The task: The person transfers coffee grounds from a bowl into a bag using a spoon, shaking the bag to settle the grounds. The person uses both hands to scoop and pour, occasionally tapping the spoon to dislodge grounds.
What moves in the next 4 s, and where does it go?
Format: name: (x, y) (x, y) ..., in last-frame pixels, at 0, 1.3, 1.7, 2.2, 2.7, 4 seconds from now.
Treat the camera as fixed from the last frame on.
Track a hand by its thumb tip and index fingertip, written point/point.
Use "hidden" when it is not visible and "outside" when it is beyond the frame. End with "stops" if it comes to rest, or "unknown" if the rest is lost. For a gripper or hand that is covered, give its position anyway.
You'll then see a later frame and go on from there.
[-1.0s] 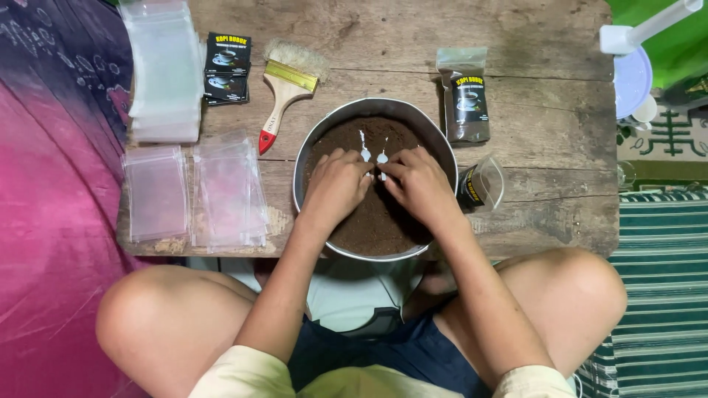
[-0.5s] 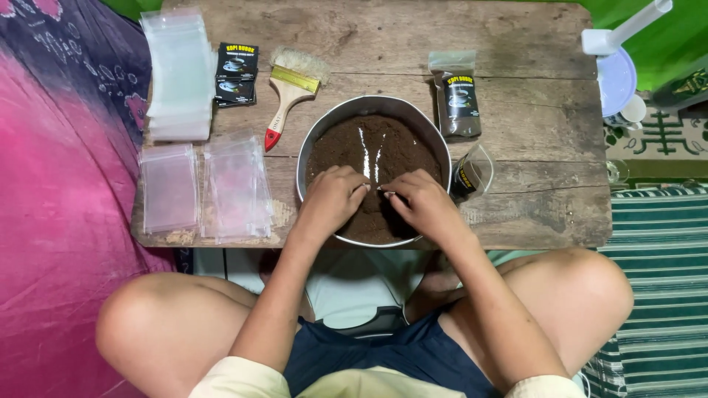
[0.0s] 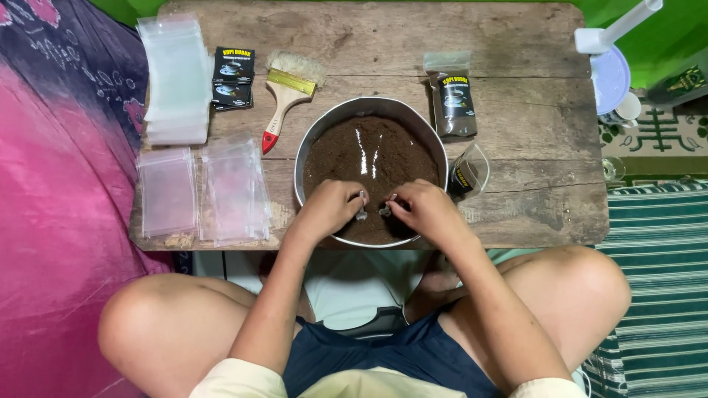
small white plastic spoon: (361, 210) (358, 145) (365, 177) (355, 200) (356, 160) (354, 161)
small white plastic spoon: (387, 208) (382, 151) (381, 180) (387, 201) (378, 165) (396, 162)
left hand: (360, 201)/(366, 204) (358, 156)/(364, 150) (363, 177)/(369, 180) (352, 197)/(358, 199) (351, 158)/(356, 158) (344, 156)/(355, 155)
right hand: (392, 207)/(393, 202) (388, 161)/(380, 151) (389, 187)/(383, 184) (394, 198)/(390, 199) (384, 165)/(381, 160) (393, 162)/(388, 157)

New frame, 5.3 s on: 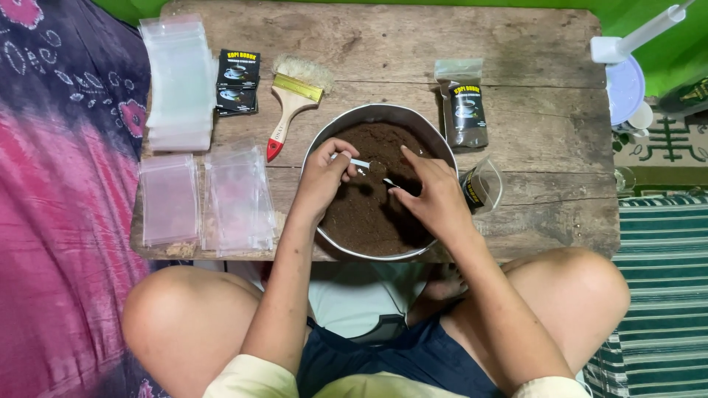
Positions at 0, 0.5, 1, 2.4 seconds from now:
small white plastic spoon: (361, 164) (362, 152) (402, 153) (415, 145)
left hand: (346, 157)/(356, 154) (350, 146)/(360, 143) (392, 147)/(402, 141) (404, 146)/(411, 135)
right hand: (395, 193)/(403, 149) (415, 191)/(410, 172) (463, 204)/(519, 142) (465, 191)/(485, 157)

